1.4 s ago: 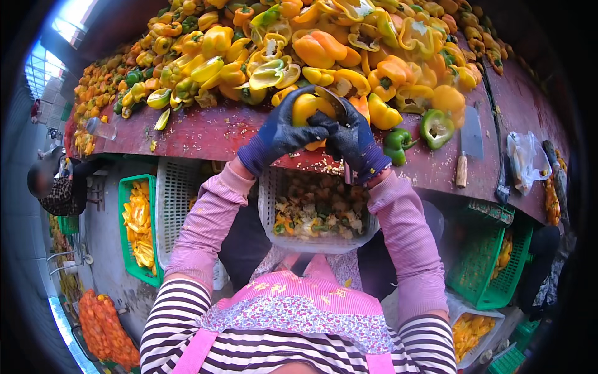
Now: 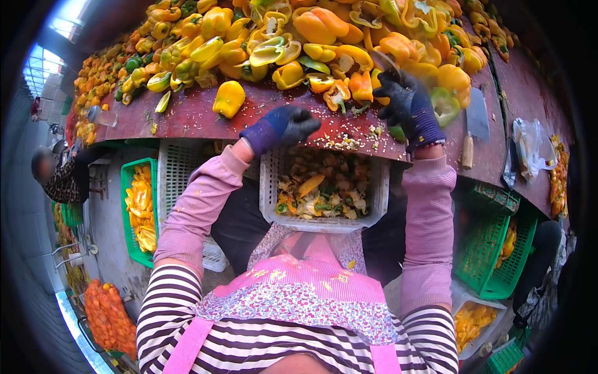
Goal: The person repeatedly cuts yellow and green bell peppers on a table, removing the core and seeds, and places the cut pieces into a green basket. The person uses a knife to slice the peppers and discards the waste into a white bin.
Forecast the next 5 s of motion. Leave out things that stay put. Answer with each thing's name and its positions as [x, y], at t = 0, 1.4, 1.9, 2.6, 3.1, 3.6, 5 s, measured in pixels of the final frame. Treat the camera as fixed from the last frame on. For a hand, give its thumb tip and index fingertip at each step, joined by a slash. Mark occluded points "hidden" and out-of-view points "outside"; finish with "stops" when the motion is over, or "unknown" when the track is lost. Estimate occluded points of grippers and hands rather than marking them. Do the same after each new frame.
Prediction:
small curved knife: [385, 62] [309, 91] [307, 113] [324, 161] [326, 99] [330, 74] [302, 106]
small orange pepper piece: [336, 94] [288, 112] [277, 107] [228, 117] hidden hidden hidden
yellow pepper half: [320, 82] [320, 82] [320, 82] [320, 82] [287, 76] [300, 96] [285, 79]
left hand: [319, 131]/[315, 125] [289, 105]/[298, 91] [285, 103]/[282, 87] [231, 103]/[240, 107] [290, 86]/[285, 59] [287, 80]/[289, 56] [283, 72]/[285, 67]
right hand: [383, 74]/[379, 79] [311, 110]/[310, 100] [306, 128]/[305, 118] [339, 163]/[334, 155] [339, 106]/[342, 103] [321, 84]/[311, 80] [300, 110]/[303, 103]

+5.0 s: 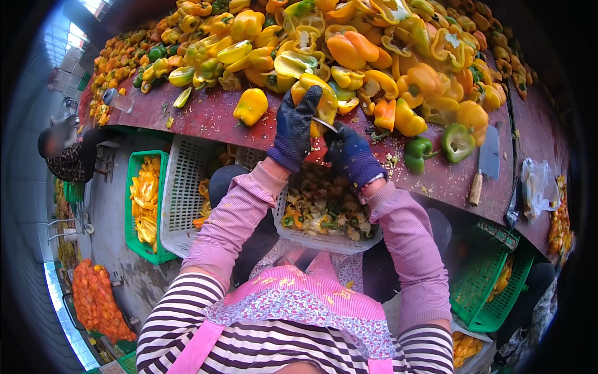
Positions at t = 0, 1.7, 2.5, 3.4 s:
small curved knife: [326, 125] [360, 84] [334, 107] [422, 75]
yellow-orange pepper piece: [348, 105] [345, 90] [324, 91] hidden
left hand: [314, 89]/[316, 84] [344, 89]/[356, 77] [320, 79]/[333, 72] [386, 118]/[373, 91]
right hand: [324, 129]/[327, 122] [356, 93]/[351, 88] [327, 122]/[322, 126] [420, 90]/[419, 96]

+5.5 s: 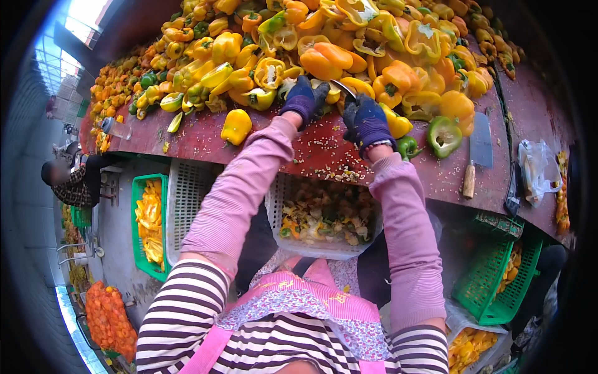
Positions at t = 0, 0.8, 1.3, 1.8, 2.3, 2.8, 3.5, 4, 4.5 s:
small curved knife: [345, 90] [332, 90] [317, 132] [329, 149] [328, 162] [354, 96] [324, 111] [310, 122] [305, 157]
yellow pepper half: [327, 92] [302, 83] [302, 87] [139, 178] hidden hidden hidden hidden hidden
hollow yellow pepper half: [358, 88] [358, 88] [358, 88] [358, 88] [364, 103] [278, 98] [274, 118] [296, 104] [185, 128]
left hand: [325, 86]/[311, 92] [296, 80]/[298, 68] [288, 80]/[308, 76] [149, 150]/[167, 140] [359, 98]/[360, 89] [283, 103]/[296, 87] [269, 113]/[271, 105] [292, 106]/[292, 96] [170, 136]/[180, 124]
right hand: [347, 102]/[352, 105] [326, 100]/[326, 105] [302, 134]/[301, 142] [344, 158]/[344, 154] [347, 165]/[350, 163] [360, 112]/[363, 117] [327, 130]/[327, 133] [302, 143]/[298, 150] [316, 170]/[316, 172]

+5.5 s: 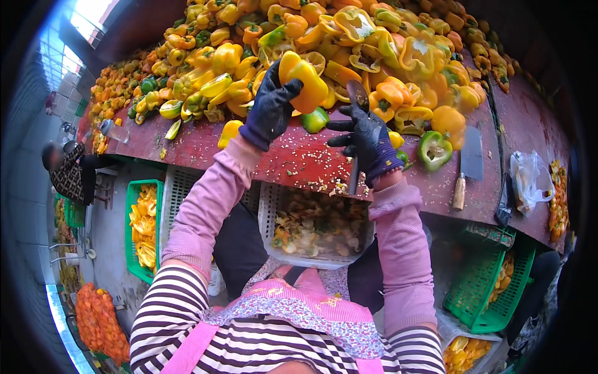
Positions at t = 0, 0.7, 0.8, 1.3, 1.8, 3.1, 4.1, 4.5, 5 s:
small curved knife: [358, 96] [328, 105] [325, 109] [307, 133] [298, 148] [344, 117] [354, 116] [334, 97] [328, 108]
large orange pepper half: [303, 82] [290, 95] [299, 97] [298, 97] [240, 92] hidden hidden hidden hidden
yellow-green pepper half: [394, 139] [394, 139] [394, 139] [394, 139] [394, 139] hidden [331, 122] [306, 124] [294, 119]
left hand: [299, 84]/[297, 63] [280, 99]/[291, 90] [292, 107]/[296, 88] [294, 102]/[292, 89] [226, 97]/[264, 83] [321, 125]/[312, 105] [329, 159]/[317, 100] [290, 104]/[311, 111] [297, 124]/[301, 99]
right hand: [348, 108]/[339, 112] [327, 122]/[326, 122] [329, 123]/[332, 121] [304, 143]/[301, 145] [308, 167]/[304, 165] [361, 129]/[363, 127] [333, 121]/[336, 127] [325, 108]/[327, 105] [316, 113]/[321, 106]

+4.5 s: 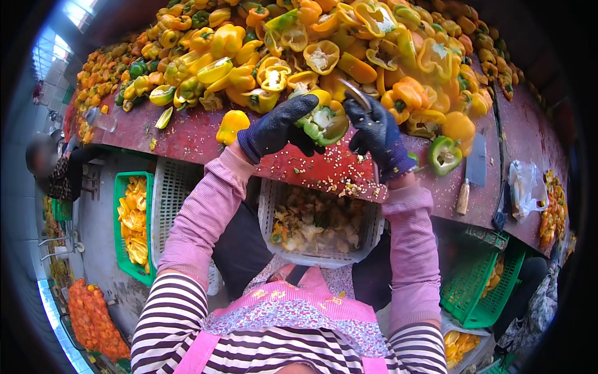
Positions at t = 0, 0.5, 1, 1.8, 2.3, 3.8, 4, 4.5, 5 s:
small curved knife: [355, 93] [347, 104] [347, 90] [325, 104] [368, 136] [334, 109] [330, 118] [320, 185] [336, 141]
yellow bell pepper: [233, 126] [233, 126] [233, 126] [233, 126] [233, 126] [233, 126] [233, 126] [233, 126] [242, 115]
yellow-green pepper half: [322, 120] [309, 113] [306, 98] [311, 96] [187, 126] hidden hidden hidden hidden
green pepper piece with stem: [411, 161] [411, 161] [411, 161] [411, 161] hidden [320, 102] [320, 105] [243, 149] hidden
left hand: [307, 97]/[326, 105] [315, 120]/[317, 91] [308, 99]/[304, 79] [319, 108]/[308, 82] [176, 131]/[180, 116] [319, 98]/[318, 83] [316, 104]/[321, 86] [246, 143]/[248, 120] [252, 115]/[237, 94]
right hand: [346, 105]/[344, 101] [335, 110]/[337, 101] [342, 109]/[342, 104] [315, 130]/[306, 136] [369, 164]/[372, 155] [332, 131]/[332, 131] [319, 138]/[312, 139] [332, 189]/[330, 181] [346, 145]/[345, 143]

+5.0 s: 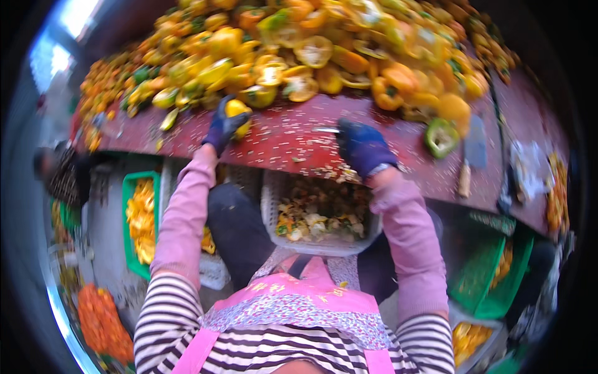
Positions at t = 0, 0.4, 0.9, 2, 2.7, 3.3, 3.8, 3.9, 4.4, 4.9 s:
small curved knife: [326, 130] [453, 121] [380, 101] [341, 170] [304, 146] [397, 66] [370, 75] [362, 74] [331, 99] [329, 91]
yellow bell pepper: [237, 116] [264, 97] [231, 114] stops
green pepper half: [441, 137] [435, 136] [364, 127] [318, 88] [287, 80] hidden hidden hidden hidden hidden
orange pepper with green stem: [393, 87] [393, 87] [393, 87] [393, 87] [393, 87] [380, 81] [354, 100] [343, 109] [311, 89] [306, 80]
left hand: [246, 115]/[231, 97] [274, 116]/[268, 88] [363, 124]/[359, 116] [330, 97]/[309, 65] [276, 80]/[282, 69] [369, 97]/[372, 57] [325, 71]/[329, 77] [334, 88]/[337, 87] [305, 86]/[307, 79] [298, 84]/[298, 72]
right hand: [336, 133]/[335, 131] [441, 132]/[447, 127] [374, 111]/[377, 110] [320, 112]/[317, 119] [322, 150]/[317, 143] [386, 82]/[393, 69] [370, 86]/[371, 88] [364, 91]/[364, 90] [331, 115]/[331, 118] [323, 113]/[324, 109]

